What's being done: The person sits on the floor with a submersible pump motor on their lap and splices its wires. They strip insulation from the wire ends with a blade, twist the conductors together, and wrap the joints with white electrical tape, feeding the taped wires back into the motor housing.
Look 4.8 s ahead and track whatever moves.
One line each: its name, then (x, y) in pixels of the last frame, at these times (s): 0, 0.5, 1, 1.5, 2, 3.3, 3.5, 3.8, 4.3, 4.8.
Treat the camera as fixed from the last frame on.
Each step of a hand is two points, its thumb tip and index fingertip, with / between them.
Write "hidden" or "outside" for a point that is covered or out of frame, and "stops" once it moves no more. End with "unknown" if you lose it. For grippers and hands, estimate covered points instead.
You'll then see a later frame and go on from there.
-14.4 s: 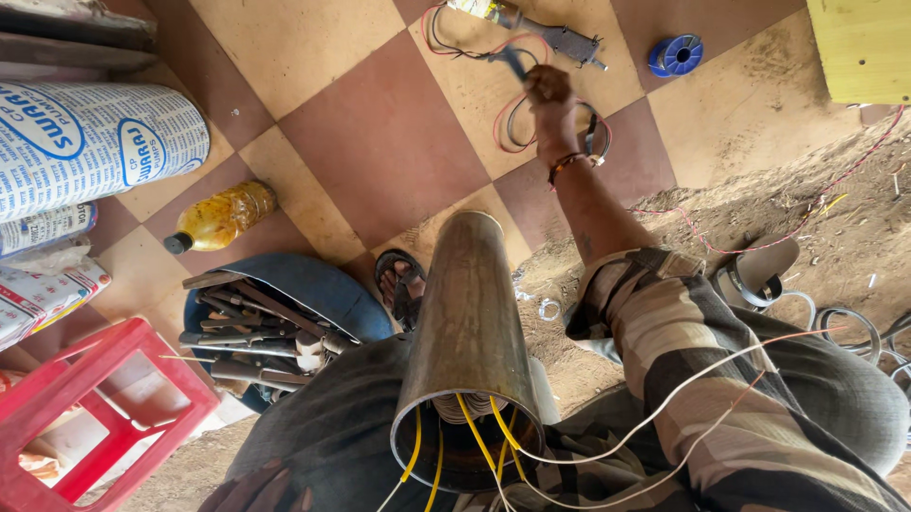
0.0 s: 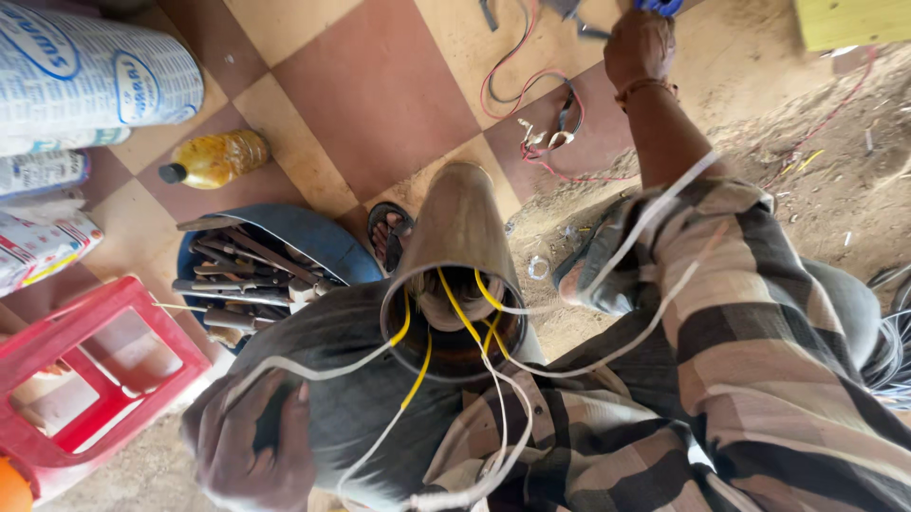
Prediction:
dark rubber tape strip: hidden hidden hidden (697, 502) (681, 493) (662, 455) (665, 452) (674, 456) (679, 463) (657, 453)
left hand: (298, 387)/(279, 379) (657, 449)/(674, 417) (688, 454)/(718, 452) (697, 507)/outside (676, 486)/(706, 509) (648, 459)/(662, 459) (654, 465)/(664, 462) (662, 473)/(669, 475) (672, 476)/(681, 492) (641, 460)/(648, 457)

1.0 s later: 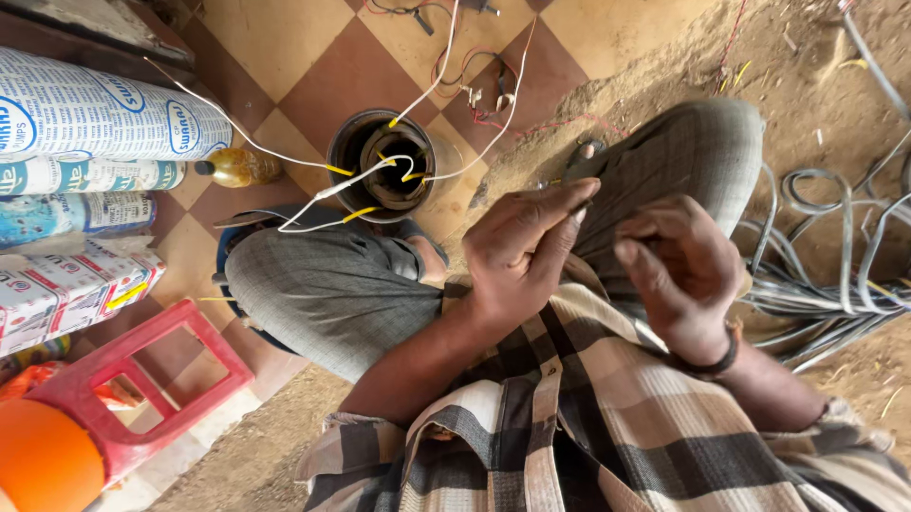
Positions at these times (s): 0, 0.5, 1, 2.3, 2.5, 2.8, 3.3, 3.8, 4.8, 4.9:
left hand: (576, 209)/(581, 181) (578, 231)/(588, 218) (570, 234)/(577, 219) (555, 236)/(557, 221) (560, 237)/(559, 222) (566, 238)/(560, 224) (570, 234)/(565, 225) (554, 243)/(554, 233) (554, 247)/(555, 240) (554, 250)/(555, 242)
right hand: (614, 247)/(621, 226) (597, 245)/(590, 245) (589, 246)/(586, 247) (582, 240)/(585, 232) (583, 238)/(582, 230) (586, 236)/(588, 233) (585, 232)/(592, 224) (579, 246)/(581, 241) (574, 246)/(591, 237) (583, 247)/(595, 237)

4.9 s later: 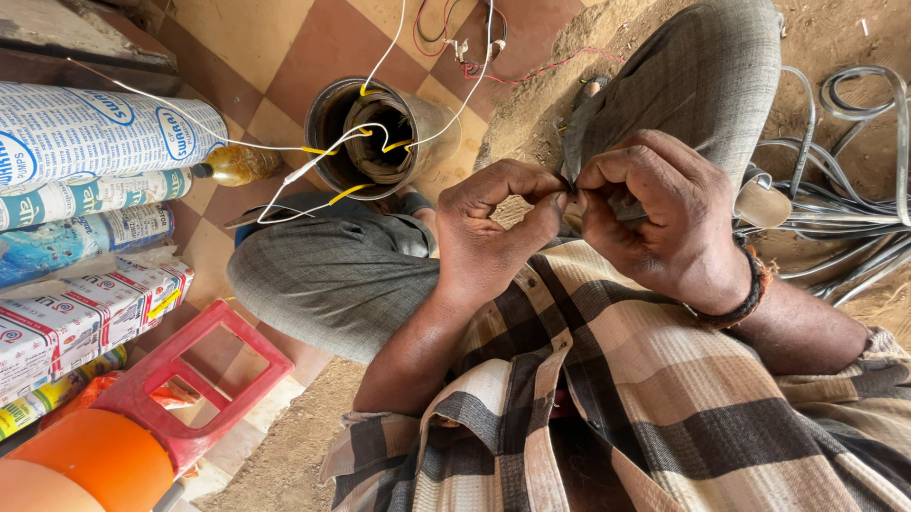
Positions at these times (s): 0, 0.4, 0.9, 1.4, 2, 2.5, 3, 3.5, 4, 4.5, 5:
dark rubber tape strip: (572, 191) (572, 190) (562, 202) (572, 175) (570, 184) (570, 186) (561, 189) (572, 197) (563, 230) (520, 203) (477, 186)
left hand: (554, 203)/(553, 195) (542, 197)/(547, 188) (546, 210)/(548, 201) (566, 191)/(558, 173) (564, 190)/(556, 181) (562, 191)/(549, 208) (547, 195)/(538, 207) (549, 203)/(541, 225) (526, 229)/(556, 217) (522, 223)/(512, 210) (391, 208)/(355, 203)
right hand: (584, 196)/(594, 182) (600, 197)/(595, 188) (579, 204)/(577, 144) (586, 176)/(607, 126) (590, 166)/(585, 162) (594, 166)/(594, 168) (580, 168)/(584, 175) (595, 165)/(601, 168) (575, 177)/(587, 177) (560, 203)/(544, 151) (478, 175)/(472, 165)

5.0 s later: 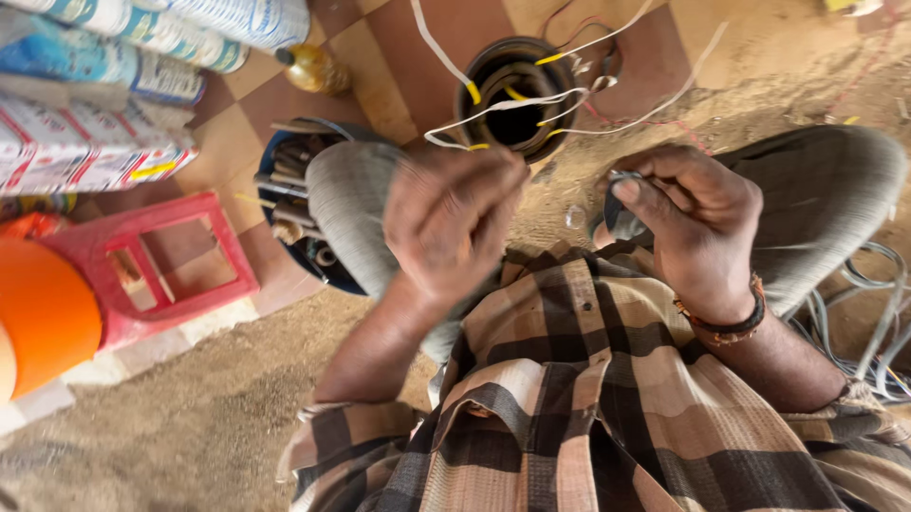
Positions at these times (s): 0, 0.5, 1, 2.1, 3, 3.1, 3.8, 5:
dark rubber tape strip: (615, 196) (527, 171) (527, 178) (596, 124) (534, 199) (556, 202) (544, 32) (514, 46)
spliced white wire with yellow sleeves: (505, 105) (517, 123) (517, 136) (547, 137) (524, 151) (519, 154) (532, 141) (519, 151)
left hand: (545, 180)/(527, 159) (502, 136)/(499, 93) (497, 143)/(499, 123) (525, 132)/(532, 116) (503, 159)/(504, 150) (502, 165)/(510, 154) (526, 145)/(531, 127) (510, 150)/(511, 133)
right hand: (622, 187)/(620, 175) (528, 135)/(522, 120) (528, 156)/(523, 147) (554, 85)/(565, 83) (539, 139)/(515, 71) (542, 132)/(517, 91) (534, 77)/(537, 77) (513, 103)/(520, 111)

